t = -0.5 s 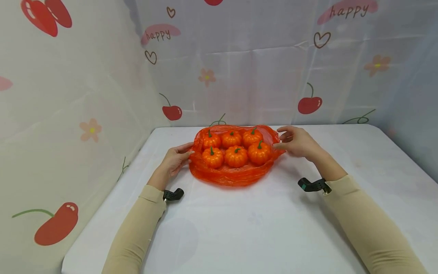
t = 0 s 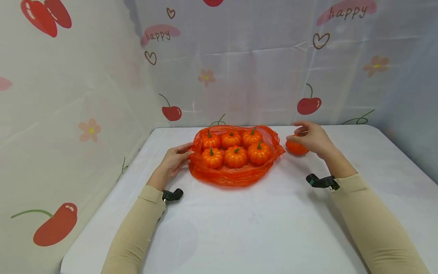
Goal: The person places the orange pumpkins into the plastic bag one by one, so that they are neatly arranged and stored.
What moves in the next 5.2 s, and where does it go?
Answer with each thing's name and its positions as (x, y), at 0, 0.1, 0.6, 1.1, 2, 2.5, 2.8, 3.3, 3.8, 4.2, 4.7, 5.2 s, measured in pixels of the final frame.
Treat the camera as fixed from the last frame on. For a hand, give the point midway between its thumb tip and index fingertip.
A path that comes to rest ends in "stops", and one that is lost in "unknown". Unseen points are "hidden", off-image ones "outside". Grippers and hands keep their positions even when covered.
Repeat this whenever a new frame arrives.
small orange pumpkin: (297, 146) (297, 146) (297, 146) (299, 144) (299, 138) (292, 129) (283, 130) (265, 138) (255, 145) (247, 156) (241, 164) (239, 165)
right hand: (292, 131) (294, 130) (302, 131) (302, 139) (301, 135) (292, 127) (282, 129) (266, 136) (255, 143) (248, 153) (242, 162) (241, 163)

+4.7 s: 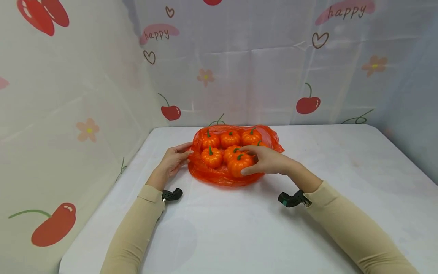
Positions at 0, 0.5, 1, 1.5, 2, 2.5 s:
right hand: (241, 162) (240, 163) (240, 162) (240, 165) (242, 163) (250, 154)

